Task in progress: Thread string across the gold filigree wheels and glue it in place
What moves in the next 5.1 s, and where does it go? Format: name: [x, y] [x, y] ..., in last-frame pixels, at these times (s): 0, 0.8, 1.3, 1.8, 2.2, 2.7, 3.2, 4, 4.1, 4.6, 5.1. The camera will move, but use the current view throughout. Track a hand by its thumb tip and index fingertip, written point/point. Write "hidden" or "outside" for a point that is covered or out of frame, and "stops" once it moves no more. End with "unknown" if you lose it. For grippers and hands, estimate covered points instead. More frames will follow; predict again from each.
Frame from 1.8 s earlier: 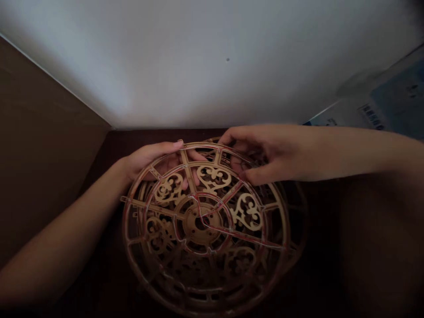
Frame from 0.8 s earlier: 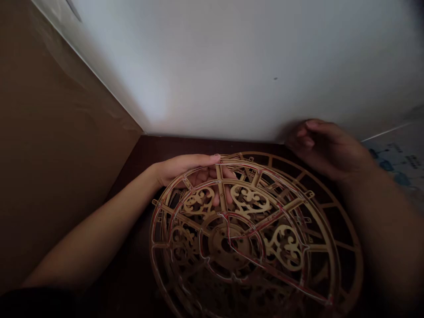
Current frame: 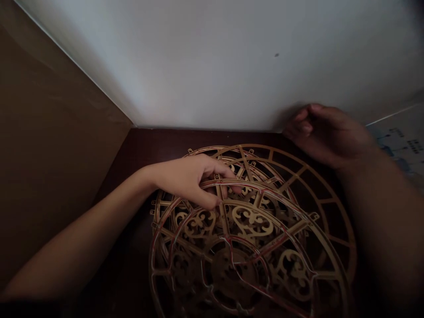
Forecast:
gold filigree wheel with red string: [237, 274] [236, 283] [238, 282] [239, 283] [238, 285] [240, 285] [244, 283] [239, 274] [239, 272] [253, 274] [254, 254]
left hand: [213, 207]/[237, 198] [211, 217]/[233, 208] [209, 221]/[228, 209] [212, 216]/[236, 210] [231, 200]/[237, 196] [231, 195]/[238, 189] [234, 188]/[234, 181] [234, 186]/[234, 178] [234, 186]/[233, 177] [234, 182]/[240, 176] [231, 174]/[243, 167]
right hand: [301, 109]/[299, 118] [299, 110]/[301, 119] [300, 107]/[300, 118] [300, 107]/[299, 118] [296, 106]/[297, 118] stops

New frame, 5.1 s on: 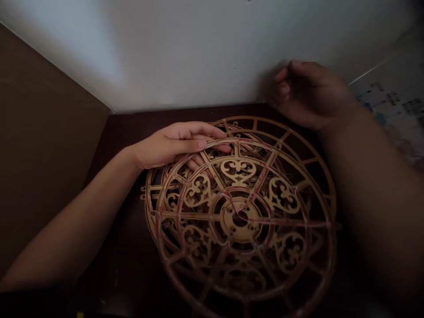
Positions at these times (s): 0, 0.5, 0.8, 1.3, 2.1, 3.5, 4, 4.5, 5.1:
gold filigree wheel with red string: [240, 218] [247, 213] stops

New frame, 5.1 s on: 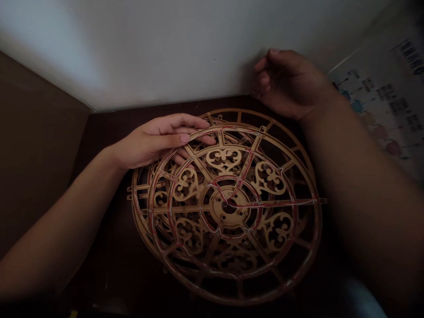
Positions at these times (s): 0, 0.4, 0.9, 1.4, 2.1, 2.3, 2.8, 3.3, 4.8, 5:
gold filigree wheel with red string: [229, 206] [229, 207] [226, 197] [223, 205] [223, 203] [224, 204] [219, 207] [222, 205] [223, 204] [224, 202]
left hand: [196, 141]/[209, 128] [198, 138]/[212, 132] [198, 134]/[211, 131] [198, 135]/[210, 136] [199, 136]/[209, 137] [198, 138]/[209, 138] [198, 142]/[210, 143] stops
right hand: [262, 56]/[259, 69] [257, 62]/[243, 79] [222, 214]/[217, 210] [219, 237]/[214, 231] [246, 241]/[229, 248] [243, 241]/[232, 249] [220, 233]/[220, 238] [238, 236]/[228, 244] [259, 258]/[249, 250] [225, 270]/[212, 255]

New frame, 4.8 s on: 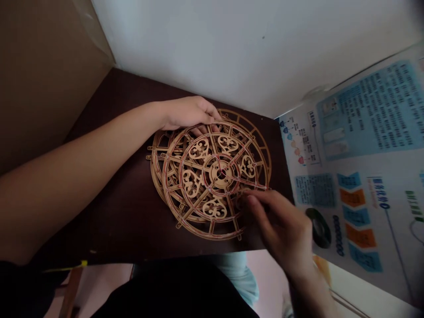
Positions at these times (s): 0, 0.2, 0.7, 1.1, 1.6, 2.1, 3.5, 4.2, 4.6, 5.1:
right hand: [245, 202]/[240, 197] [220, 214]/[215, 201] [214, 208]/[209, 193] [213, 204]/[209, 194] [234, 216]/[230, 208] [237, 204]/[232, 197] [245, 207]/[234, 200] [243, 207]/[233, 197] [246, 205]/[232, 196] [249, 197]/[232, 193]

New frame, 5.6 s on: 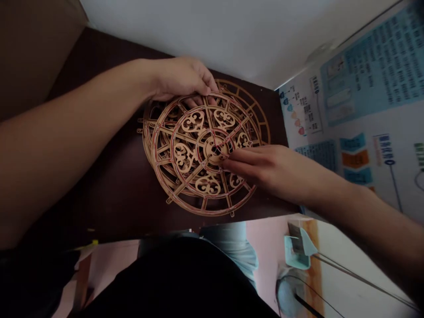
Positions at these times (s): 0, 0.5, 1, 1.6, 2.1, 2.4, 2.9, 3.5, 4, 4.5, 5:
gold filigree wheel with red string: [216, 150] [208, 154] [208, 155] [207, 154] [206, 153] [204, 150] [209, 156] [211, 163] stops
left hand: [208, 96]/[219, 99] [207, 98]/[220, 105] [208, 100]/[220, 107] [211, 101]/[221, 107] [211, 103]/[220, 103] [213, 103]/[220, 104] [220, 107]/[230, 95] [215, 171]/[227, 161] [218, 177]/[225, 162] unknown
right hand: [236, 165]/[221, 166] [219, 176]/[220, 181] [211, 177]/[219, 176] [214, 176]/[215, 178] [214, 172]/[223, 174] unknown

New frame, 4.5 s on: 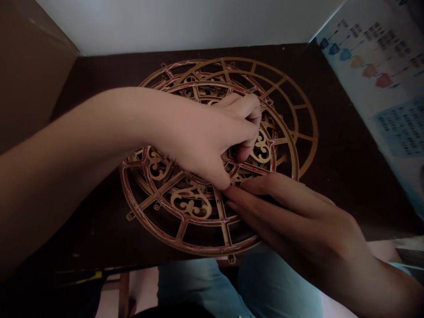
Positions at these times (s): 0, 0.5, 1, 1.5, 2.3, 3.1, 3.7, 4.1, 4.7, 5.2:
right hand: [245, 213]/[221, 197] [238, 208]/[224, 204] [237, 201]/[234, 212] [242, 212]/[227, 195] [233, 200]/[223, 198] [238, 203]/[225, 194] [239, 207]/[226, 196] [238, 208]/[229, 200] [247, 203]/[234, 191] [239, 201]/[228, 190]

